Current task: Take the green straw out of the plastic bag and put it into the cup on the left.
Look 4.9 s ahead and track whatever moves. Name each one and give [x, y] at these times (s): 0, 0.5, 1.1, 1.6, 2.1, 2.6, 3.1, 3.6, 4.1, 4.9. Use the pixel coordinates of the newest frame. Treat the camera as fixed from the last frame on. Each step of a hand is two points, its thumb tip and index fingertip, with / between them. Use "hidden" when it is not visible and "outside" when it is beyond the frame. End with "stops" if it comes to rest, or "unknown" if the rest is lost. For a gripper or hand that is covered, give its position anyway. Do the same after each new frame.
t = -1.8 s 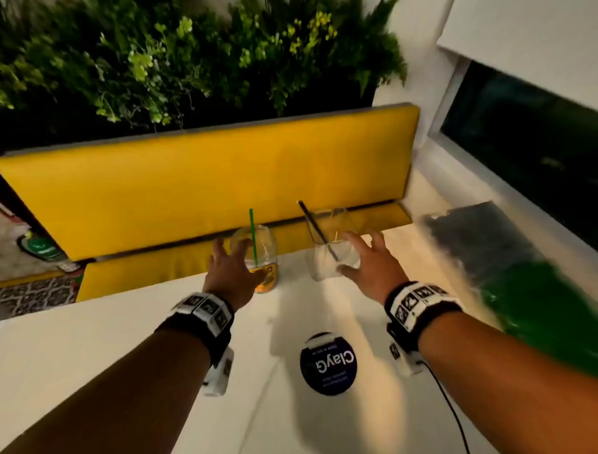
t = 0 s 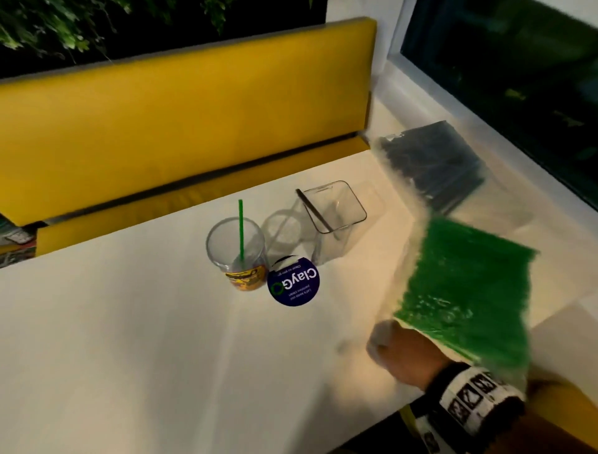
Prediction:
clear plastic bag for green straws: hidden hidden [279, 378] [331, 343] [332, 323] [334, 328] [343, 336] [332, 333] [340, 338] [314, 346]

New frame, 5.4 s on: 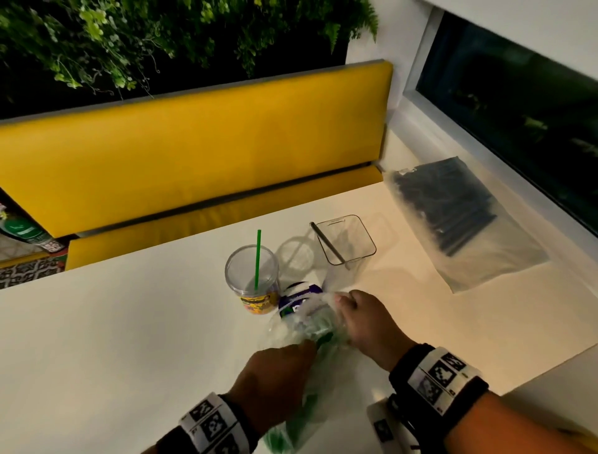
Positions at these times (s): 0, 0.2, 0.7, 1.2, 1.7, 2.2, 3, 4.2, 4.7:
clear plastic bag for green straws: [313, 360] [304, 364] [313, 351] [313, 348] [309, 356] [294, 347] [304, 340] [298, 358] [295, 356]
bunch of green straws: hidden hidden hidden [324, 334] [325, 318] [207, 222] [252, 259] hidden hidden
bunch of green straws: hidden hidden hidden hidden hidden hidden [329, 332] [204, 230] hidden
left hand: [309, 368]/[315, 356] [296, 380]/[292, 329] [328, 345]/[323, 343] [330, 333]/[332, 330] [331, 330]/[332, 322] [214, 191]/[209, 191] [326, 342]/[321, 321] [214, 204]/[216, 203] [272, 240]/[241, 198]
right hand: [334, 295]/[337, 312] [337, 304]/[327, 300] [330, 316]/[325, 282] [331, 322]/[328, 319] [355, 314]/[332, 307] [344, 319]/[322, 311] [340, 329]/[319, 308] [349, 325]/[327, 318] [348, 325]/[326, 317]

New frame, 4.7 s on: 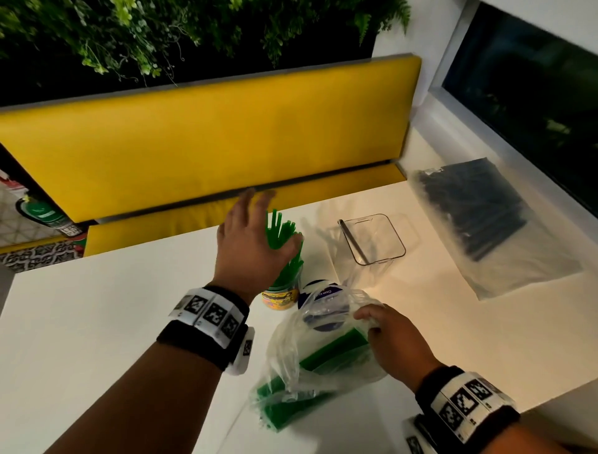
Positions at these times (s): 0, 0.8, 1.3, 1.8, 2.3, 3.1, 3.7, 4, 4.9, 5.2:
round clear cup with yellow label: [282, 287] [282, 287] [282, 287] [282, 287] [282, 287] [282, 287] [282, 287] [269, 281] [267, 279] [275, 279]
clear plastic bag for green straws: [318, 356] [327, 350] [343, 352] [336, 362] [316, 372] [315, 368] [310, 364] [305, 371] [294, 359] [294, 362]
bunch of green straws: hidden [354, 342] [359, 342] [353, 329] [236, 218] [237, 227] [245, 241] [238, 224] [261, 242] hidden
left hand: [302, 237]/[272, 192] [349, 343]/[346, 334] [370, 338]/[351, 350] [355, 346]/[359, 334] [245, 190]/[246, 186] [232, 183]/[226, 181] [255, 204]/[247, 201] [239, 189]/[233, 187] [278, 245]/[258, 218] [305, 255]/[300, 223]
right hand: [373, 327]/[351, 318] [370, 333]/[342, 316] [381, 327]/[355, 318] [375, 324]/[354, 314] [362, 333]/[341, 328] [337, 329]/[342, 328] [321, 296]/[343, 310] [291, 285]/[284, 259] [288, 273]/[290, 274] [288, 276]/[291, 276]

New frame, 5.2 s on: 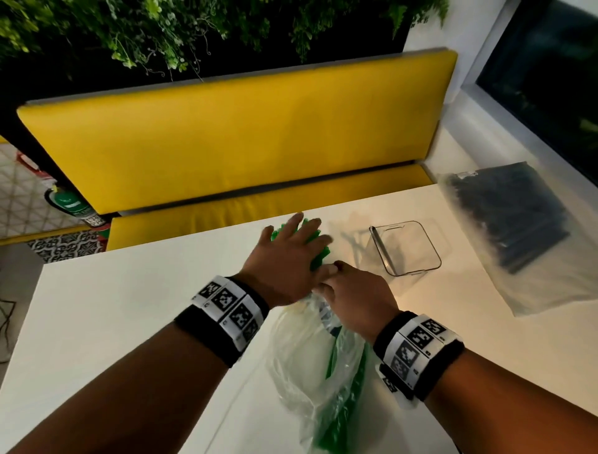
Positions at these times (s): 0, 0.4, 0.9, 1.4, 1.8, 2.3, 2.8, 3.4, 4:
round clear cup with yellow label: [302, 286] [312, 288] [315, 298] [315, 298] [315, 298] [315, 298] [315, 298] [312, 298] [316, 302]
clear plastic bag for green straws: [320, 374] [328, 384] [339, 390] [350, 380] [370, 398] [357, 378] [352, 395] [328, 389] [328, 389]
bunch of green straws: hidden hidden hidden hidden hidden [371, 356] [375, 350] [271, 239] [313, 265]
left hand: [336, 263]/[330, 228] [319, 245]/[316, 237] [337, 257]/[328, 232] [373, 360]/[362, 346] [378, 390]/[381, 387] [374, 361]/[364, 375] [386, 371]/[386, 370] [260, 201]/[269, 211] [332, 265]/[285, 214]
right hand: [315, 284]/[318, 283] [327, 296]/[326, 294] [337, 314]/[343, 275] [364, 325]/[363, 316] [386, 332]/[382, 320] [381, 319]/[381, 321] [383, 316]/[395, 329] [333, 301]/[332, 290] [335, 301]/[335, 292]

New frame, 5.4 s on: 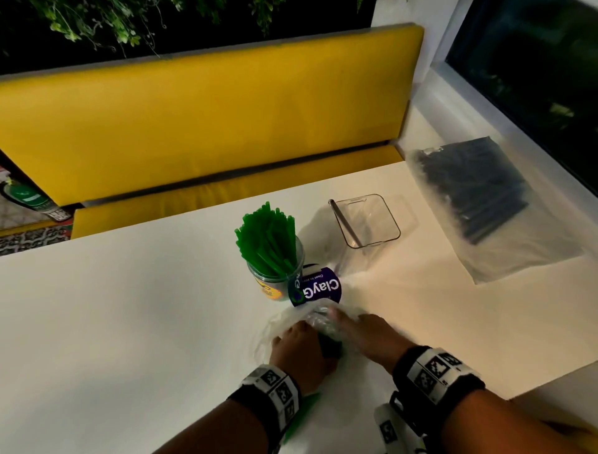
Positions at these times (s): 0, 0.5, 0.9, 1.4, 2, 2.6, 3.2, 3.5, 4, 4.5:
round clear cup with yellow label: [277, 274] [277, 274] [277, 274] [277, 274] [277, 274] [274, 272] [275, 283] [275, 286] [279, 277] [279, 277]
clear plastic bag for green straws: [308, 351] [316, 341] [307, 327] [298, 328] [286, 349] [286, 349] [286, 349] [286, 349] [303, 340] [307, 341]
bunch of green straws: [330, 346] [327, 339] [330, 328] [333, 321] [236, 252] [222, 207] hidden hidden hidden hidden
left hand: [338, 349]/[318, 336] [328, 337]/[317, 328] [331, 323]/[325, 327] [331, 317]/[332, 308] [231, 191]/[234, 199] [198, 161]/[201, 166] [311, 249]/[292, 186] [304, 250]/[298, 217] [305, 333]/[314, 329] [326, 351]/[323, 342]
right hand: [329, 306]/[339, 330] [337, 285]/[330, 317] [342, 300]/[342, 293] [349, 308]/[320, 277] [308, 283]/[305, 258] [299, 269]/[295, 259] [296, 270]/[295, 259] [298, 275]/[296, 258] [358, 283]/[348, 266] [336, 356]/[320, 348]

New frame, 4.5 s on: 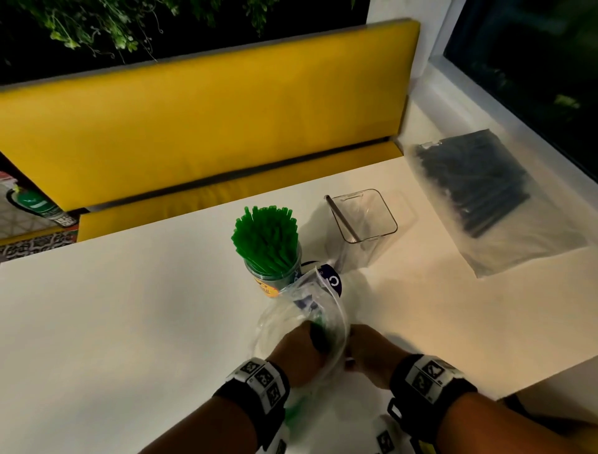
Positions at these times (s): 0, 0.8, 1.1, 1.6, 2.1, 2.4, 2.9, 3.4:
clear plastic bag for green straws: [306, 337] [339, 351] [341, 374] [327, 369] stops
bunch of green straws: [318, 339] [308, 318] [287, 301] [212, 238] [210, 212] [224, 216] [221, 219] [258, 233]
left hand: [327, 346]/[324, 338] [331, 326]/[327, 324] [316, 284]/[316, 291] [226, 195]/[236, 223] [203, 167]/[212, 185] [224, 181]/[232, 199] [219, 187]/[224, 206] [279, 228]/[264, 213]
right hand: [336, 352]/[320, 344] [379, 319]/[381, 279] [364, 317]/[353, 303] [315, 282]/[305, 263] [287, 275]/[292, 269] [285, 274]/[292, 269] [287, 265]/[294, 270] [281, 268]/[290, 266]

